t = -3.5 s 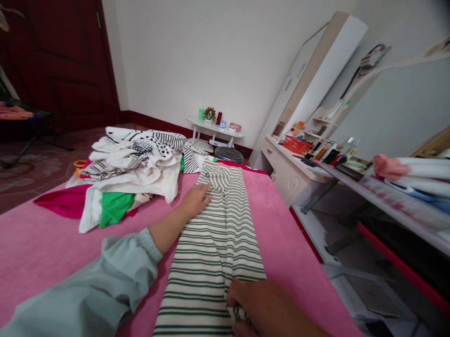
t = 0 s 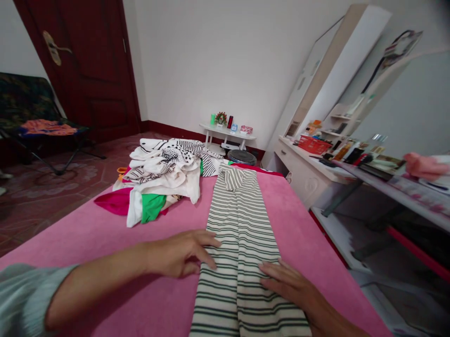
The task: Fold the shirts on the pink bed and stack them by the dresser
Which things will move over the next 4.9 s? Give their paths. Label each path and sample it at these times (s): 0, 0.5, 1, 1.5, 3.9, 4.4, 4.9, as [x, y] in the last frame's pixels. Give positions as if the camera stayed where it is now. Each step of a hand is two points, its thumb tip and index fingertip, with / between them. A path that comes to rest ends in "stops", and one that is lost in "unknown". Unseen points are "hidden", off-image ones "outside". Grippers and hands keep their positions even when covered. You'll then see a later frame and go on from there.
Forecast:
green and white striped shirt: [239, 245] [240, 228] [241, 216] [240, 215] [234, 207] [266, 193] [266, 215]

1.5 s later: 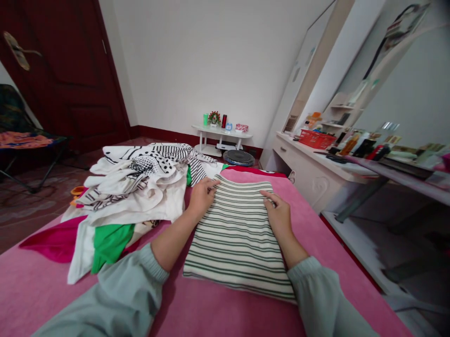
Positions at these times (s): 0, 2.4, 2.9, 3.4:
green and white striped shirt: [239, 236] [229, 233] [274, 216] [273, 237]
left hand: [213, 191]/[219, 185] [205, 246]/[205, 245] [311, 285]/[317, 269] [242, 233]/[227, 228]
right hand: [264, 201]/[260, 193] [217, 196]/[216, 192] unknown

